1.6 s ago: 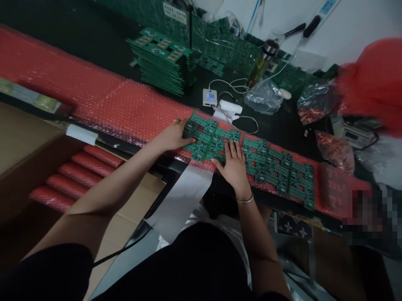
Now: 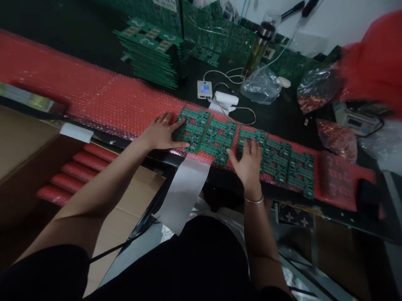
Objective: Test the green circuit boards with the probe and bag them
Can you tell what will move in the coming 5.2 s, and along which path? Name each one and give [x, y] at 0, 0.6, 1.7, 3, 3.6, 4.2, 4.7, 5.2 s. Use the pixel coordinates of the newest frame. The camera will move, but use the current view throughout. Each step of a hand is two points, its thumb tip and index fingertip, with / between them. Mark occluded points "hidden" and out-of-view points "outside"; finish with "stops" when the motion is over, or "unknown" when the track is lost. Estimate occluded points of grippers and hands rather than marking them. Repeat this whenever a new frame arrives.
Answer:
green circuit board panel: [190, 130] [188, 127] [183, 127] stops
test probe with thin cable: hidden hidden hidden [274, 29] [339, 118] [323, 132] hidden hidden
white paper strip: [183, 192] [183, 192] [183, 192] [183, 192] [183, 192] [176, 196] [181, 197] [183, 196]
left hand: [188, 145]/[182, 118] [209, 156]/[215, 131] [212, 138]/[201, 145] [269, 36]/[273, 33] [340, 107]/[347, 101] [221, 166]/[225, 161] [192, 174]/[196, 168] [200, 176]/[201, 174]
right hand: [227, 150]/[244, 140] [231, 147]/[241, 141] [273, 157]/[286, 158] [324, 138]/[317, 132] [333, 120]/[323, 126] [326, 133]/[323, 135] unknown

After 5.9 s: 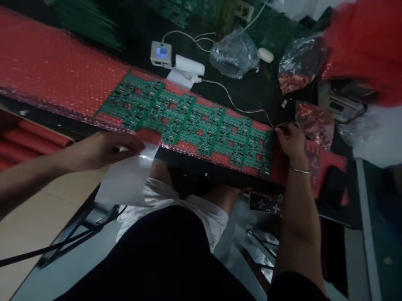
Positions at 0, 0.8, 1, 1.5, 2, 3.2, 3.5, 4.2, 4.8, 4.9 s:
test probe with thin cable: [278, 127] [271, 127] [272, 127] [272, 127] [291, 126] [273, 156] [271, 157] [273, 157] [278, 152] [278, 152]
white paper strip: [129, 177] [134, 138] [134, 138] [134, 138] [134, 138] [119, 197] [138, 185] [158, 178] stops
left hand: [136, 152]/[144, 151] [262, 136]/[264, 141] [264, 137]/[263, 140] [266, 136]/[265, 137] [266, 150]/[265, 145] [146, 165]/[149, 160] [150, 161]/[152, 160] [237, 175]/[235, 178] [261, 167]/[262, 169] [260, 166]/[261, 168]
right hand: [276, 129]/[277, 130] [270, 129]/[270, 130] [270, 130]/[269, 129] [271, 130]/[269, 129] [285, 129]/[282, 130] [267, 162]/[272, 163] [268, 166]/[273, 165] [269, 159]/[268, 158] [276, 153]/[273, 153] [276, 153]/[273, 153]

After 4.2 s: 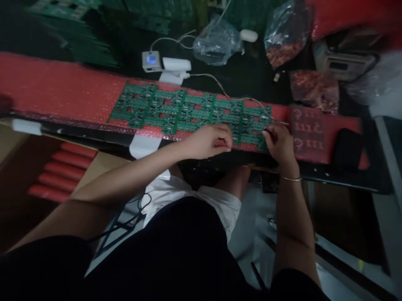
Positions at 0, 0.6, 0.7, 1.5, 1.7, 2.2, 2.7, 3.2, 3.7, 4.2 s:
test probe with thin cable: [269, 129] [273, 123] [274, 123] [273, 123] [274, 123] [274, 123] [273, 123] [258, 122] [253, 123] [257, 125]
white paper strip: [146, 149] [146, 149] [146, 149] [146, 149] [146, 149] [146, 149] [146, 149] [146, 149] [137, 172] [134, 185]
left hand: [228, 147]/[228, 151] [259, 142]/[261, 144] [258, 142]/[260, 144] [258, 141]/[260, 144] [258, 141]/[260, 144] [259, 141]/[261, 142] [260, 158]/[261, 147] [178, 145]/[178, 135] [145, 157]/[142, 163] [155, 152]/[157, 150]
right hand: [264, 131]/[265, 132] [271, 124]/[269, 126] [271, 124]/[269, 126] [271, 124]/[269, 126] [272, 124]/[269, 126] [272, 123]/[270, 125] [271, 123]/[267, 124] [254, 126]/[251, 129] [252, 127]/[250, 128] [254, 129]/[252, 125]

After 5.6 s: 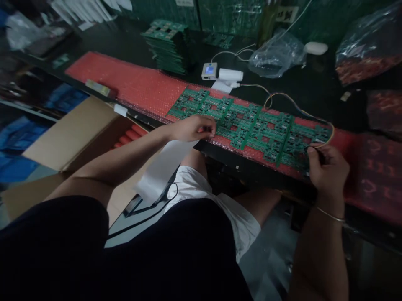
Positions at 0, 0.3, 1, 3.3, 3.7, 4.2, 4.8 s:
test probe with thin cable: [313, 147] [311, 148] [313, 146] [337, 149] [309, 125] [287, 110] [286, 111]
white paper strip: [162, 169] [157, 172] [173, 168] hidden [187, 143] [167, 162] [173, 163]
left hand: [222, 134]/[218, 137] [193, 146]/[193, 144] [205, 142]/[205, 144] [271, 145]/[286, 119] [184, 146]/[180, 133] [177, 146]/[178, 143] [186, 147]/[187, 134]
right hand: [307, 150]/[306, 147] [306, 152]/[307, 151] [307, 149]/[305, 148] [337, 153]/[316, 142] [306, 121]/[306, 122] [284, 110]/[284, 113] [283, 111]/[284, 114]

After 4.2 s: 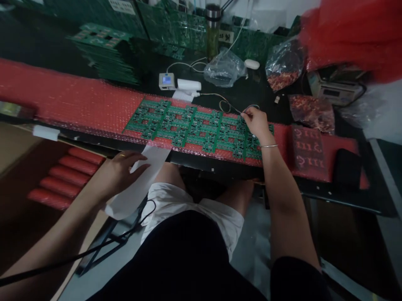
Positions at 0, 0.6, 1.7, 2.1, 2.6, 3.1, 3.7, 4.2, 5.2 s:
test probe with thin cable: [244, 114] [243, 115] [245, 116] [245, 116] [245, 116] [246, 114] [245, 115] [244, 114] [243, 138]
white paper strip: [138, 184] [145, 183] [149, 156] [149, 156] [149, 156] [149, 156] [149, 156] [147, 163] [144, 177]
left hand: [146, 164]/[146, 160] [157, 162]/[156, 148] [145, 162]/[152, 153] [147, 167]/[151, 156] [146, 160]/[147, 160] [144, 144]/[147, 145] [237, 124]/[238, 128] [236, 124]/[239, 122] [166, 137]/[173, 134]
right hand: [242, 115]/[243, 117] [241, 115]/[243, 117] [242, 117]/[248, 119] [244, 119]/[248, 119] [245, 120]/[248, 119] [246, 115]/[248, 118] [244, 109]/[246, 115] [244, 109]/[246, 114] [238, 139]/[241, 142]

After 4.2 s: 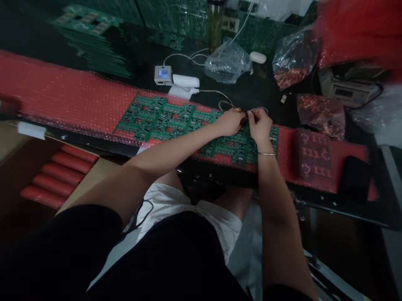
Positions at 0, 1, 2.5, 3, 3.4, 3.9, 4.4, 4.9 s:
test probe with thin cable: [247, 115] [245, 142] [244, 143] [242, 142] [242, 142] [244, 140] [233, 135] [233, 136]
white paper strip: [138, 170] [135, 184] [147, 164] [147, 164] [147, 164] [147, 164] [140, 191] [148, 174]
left hand: [238, 125]/[242, 123] [160, 140]/[168, 136] [205, 157]/[209, 163] [236, 154]/[237, 156] [236, 153]/[235, 156] [237, 170]/[237, 160] [159, 153]/[165, 155] [144, 166]/[148, 163]
right hand: [248, 109]/[250, 115] [239, 143]/[243, 146] [238, 144]/[242, 146] [242, 144]/[240, 145] [241, 143]/[240, 145] [239, 138]/[241, 142] [230, 137]/[229, 137] [229, 140]/[232, 138]

